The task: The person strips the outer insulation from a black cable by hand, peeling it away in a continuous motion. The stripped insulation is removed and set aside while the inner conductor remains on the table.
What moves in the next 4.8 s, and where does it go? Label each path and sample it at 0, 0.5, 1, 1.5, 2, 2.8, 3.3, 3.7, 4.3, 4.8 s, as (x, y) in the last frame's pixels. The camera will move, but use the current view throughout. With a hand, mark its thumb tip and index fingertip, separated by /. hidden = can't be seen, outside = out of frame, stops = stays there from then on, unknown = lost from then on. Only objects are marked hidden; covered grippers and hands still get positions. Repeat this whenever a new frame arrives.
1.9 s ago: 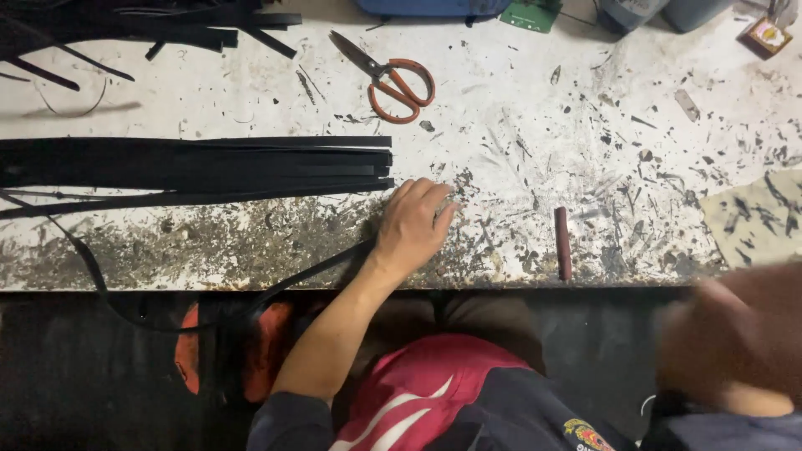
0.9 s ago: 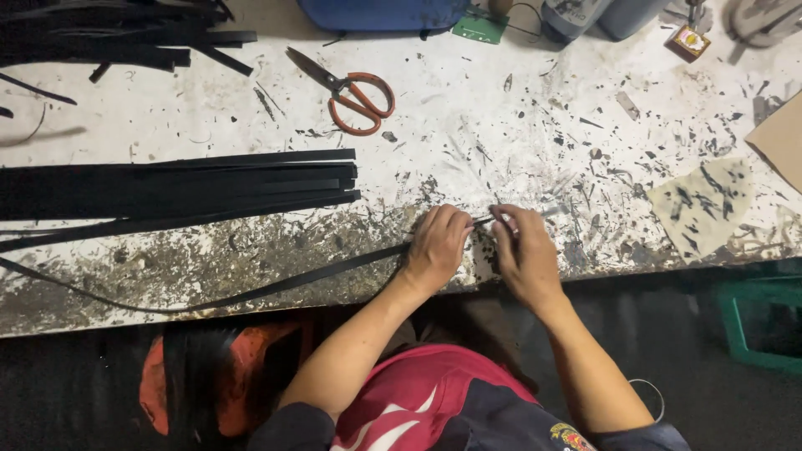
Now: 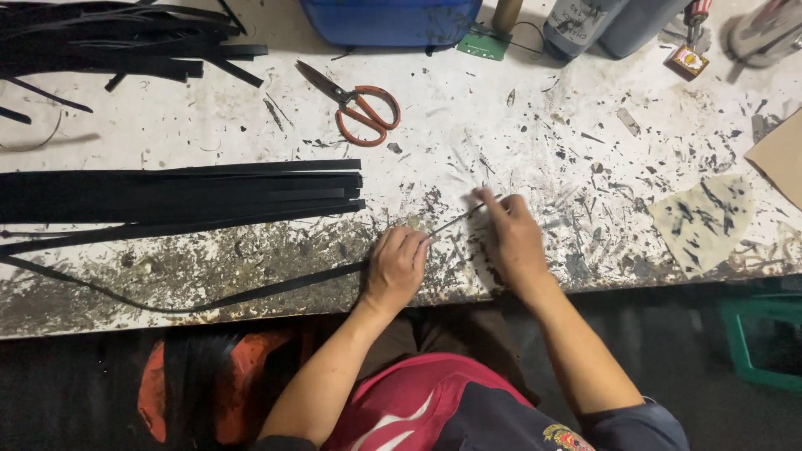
long thin black strip: (213, 304) (218, 303) (217, 301) (218, 304) (219, 290) (218, 288) (216, 289) (245, 284) (249, 284) (254, 286)
dark red stick tool: (484, 199) (450, 220) (502, 187) (472, 203) (461, 212) (466, 210) (491, 199) (440, 226) (491, 193) (518, 185)
left hand: (429, 242)/(426, 240) (429, 244)/(426, 241) (428, 244)/(425, 241) (430, 244)/(426, 243) (432, 243)/(430, 241) (418, 250)/(413, 249) (380, 264)/(378, 260) (417, 251)/(415, 249) (418, 250)/(415, 248) (402, 255)/(399, 253)
right hand: (490, 228)/(475, 194) (481, 236)/(460, 207) (510, 217)/(497, 182) (497, 221)/(486, 193) (485, 232)/(468, 204) (484, 233)/(467, 203) (509, 223)/(495, 190) (468, 245)/(449, 217) (495, 224)/(484, 192) (529, 209)/(519, 179)

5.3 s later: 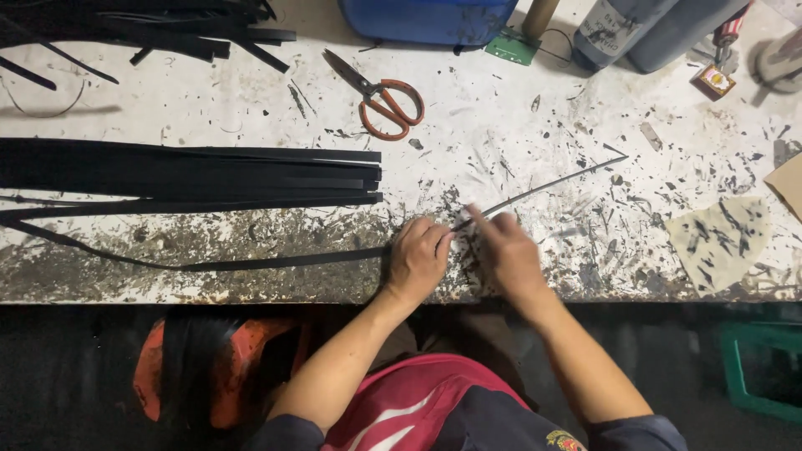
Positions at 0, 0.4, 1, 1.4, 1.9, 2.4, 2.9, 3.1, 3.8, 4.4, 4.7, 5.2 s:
long thin black strip: (294, 261) (295, 262) (340, 256) (335, 258) (372, 255) (371, 255) (365, 261) (409, 248) (426, 243) (455, 236) (460, 233) (502, 213)
dark red stick tool: (470, 214) (500, 203) (450, 230) (464, 222) (445, 235) (496, 200) (533, 187) (469, 211) (511, 205) (474, 217) (531, 195) (488, 220)
left hand: (450, 235)/(448, 233) (402, 250)/(398, 249) (442, 243)/(438, 241) (437, 247)/(436, 245) (444, 242)/(441, 240) (446, 241)/(440, 240) (412, 252)/(409, 250) (445, 242)/(443, 238) (415, 252)/(413, 246) (452, 243)/(448, 243) (429, 253)/(427, 251) (451, 248)/(447, 247)
right hand: (488, 242)/(471, 212) (512, 233)/(501, 200) (475, 247)/(457, 217) (486, 248)/(470, 217) (474, 251)/(454, 223) (508, 233)/(496, 196) (547, 213)/(537, 180) (490, 240)/(471, 209) (523, 231)/(511, 199) (496, 242)/(479, 216) (544, 218)/(535, 188) (501, 238)/(490, 213)

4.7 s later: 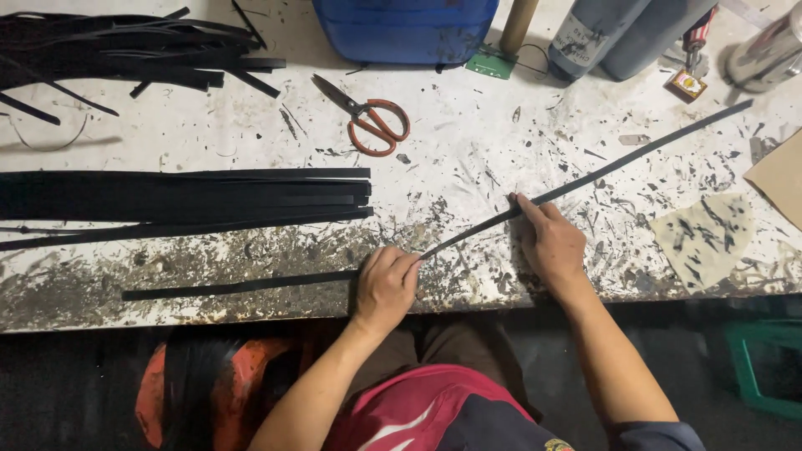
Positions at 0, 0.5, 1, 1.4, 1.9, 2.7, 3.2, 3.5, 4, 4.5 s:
long thin black strip: (449, 243) (488, 221) (485, 221) (509, 211) (528, 197) (543, 179) (555, 190) (554, 198) (584, 173) (582, 167)
dark red stick tool: (515, 203) (474, 229) (494, 208) (488, 213) (490, 209) (436, 238) (442, 239) (496, 217) (464, 229) (471, 224)
left hand: (420, 264)/(418, 262) (441, 258)/(437, 257) (440, 256)/(435, 255) (404, 272)/(402, 269) (431, 258)/(427, 257) (425, 262)/(424, 259) (429, 259)/(427, 257) (405, 266)/(402, 265) (434, 254)/(431, 254) (414, 263)/(410, 261)
right hand: (529, 225)/(518, 196) (488, 246)/(476, 222) (503, 236)/(486, 210) (506, 234)/(491, 207) (497, 233)/(485, 210) (457, 255)/(443, 232) (465, 252)/(450, 233) (508, 238)/(495, 213) (478, 250)/(461, 232) (488, 242)/(474, 223)

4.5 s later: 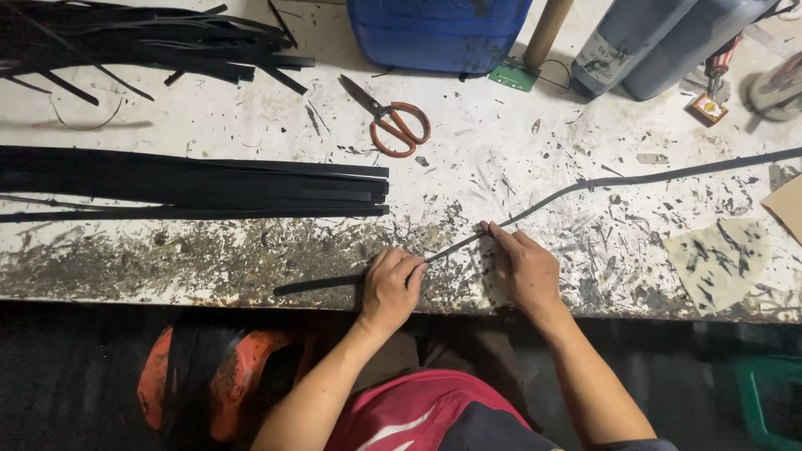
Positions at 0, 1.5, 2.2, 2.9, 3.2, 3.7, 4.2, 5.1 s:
long thin black strip: (599, 182) (591, 153) (589, 152) (591, 136) stops
dark red stick tool: (485, 231) (470, 239) (477, 234) (452, 246) (469, 240) (452, 246) stops
left hand: (426, 265)/(423, 263) (421, 271)/(420, 269) (412, 272)/(408, 271) (429, 269)/(425, 267) (416, 274)/(411, 272) stops
right hand: (501, 249)/(489, 229) (481, 256)/(470, 236) (492, 256)/(482, 233) (473, 258)/(462, 242) (481, 254)/(472, 237) (465, 260)/(454, 244) stops

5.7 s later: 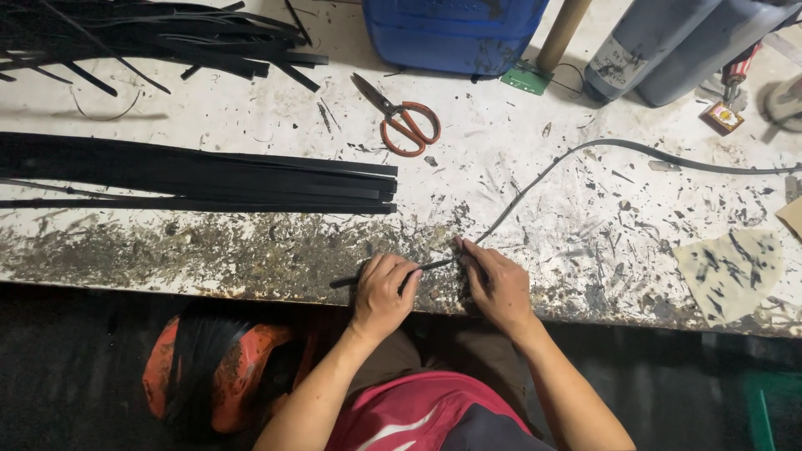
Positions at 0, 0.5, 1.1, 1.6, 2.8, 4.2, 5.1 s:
long thin black strip: (606, 142) (607, 142) (618, 145) (619, 146) (589, 119) (576, 113) (572, 109)
dark red stick tool: (460, 247) (459, 247) (461, 249) (460, 250) (476, 239) (471, 249) (425, 268)
left hand: (421, 271)/(416, 269) (420, 271)/(416, 269) (422, 274)/(418, 271) (421, 275)/(418, 272) (441, 272)/(438, 270) (426, 281)/(419, 270) (425, 282)/(415, 266)
right hand: (468, 261)/(461, 243) (468, 262)/(461, 243) (467, 263)/(462, 245) (467, 265)/(461, 247) (488, 254)/(484, 239) (477, 263)/(472, 249) (438, 279)/(433, 267)

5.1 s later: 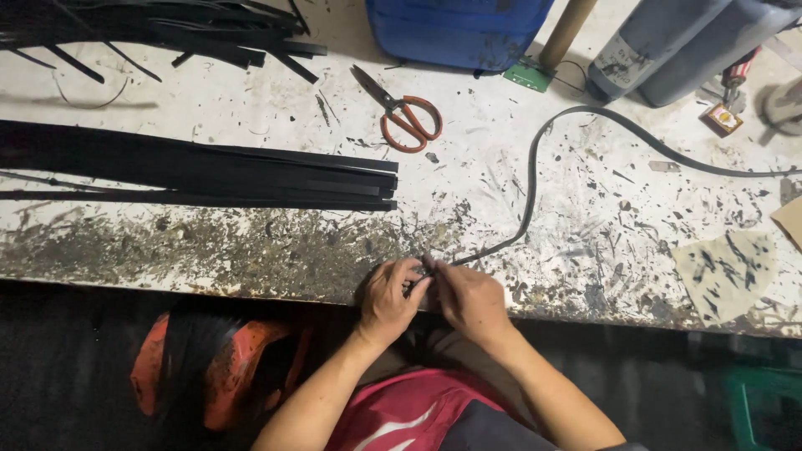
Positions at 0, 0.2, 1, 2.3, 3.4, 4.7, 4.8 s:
long thin black strip: (584, 109) (589, 111) (586, 109) (586, 112) (587, 108) (629, 142) (626, 138)
dark red stick tool: (430, 267) (446, 259) (424, 276) (424, 278) (479, 229) (489, 221) (485, 219)
left hand: (428, 281)/(419, 265) (430, 283)/(420, 269) (419, 286)/(416, 270) (419, 287)/(418, 274) (413, 288)/(420, 283) (407, 289)/(420, 280) (411, 285)/(424, 276)
right hand: (442, 278)/(437, 266) (453, 273)/(449, 261) (425, 288)/(425, 280) (425, 288)/(424, 280) (482, 243)/(476, 233) (496, 239)/(491, 227) (490, 242)/(485, 228)

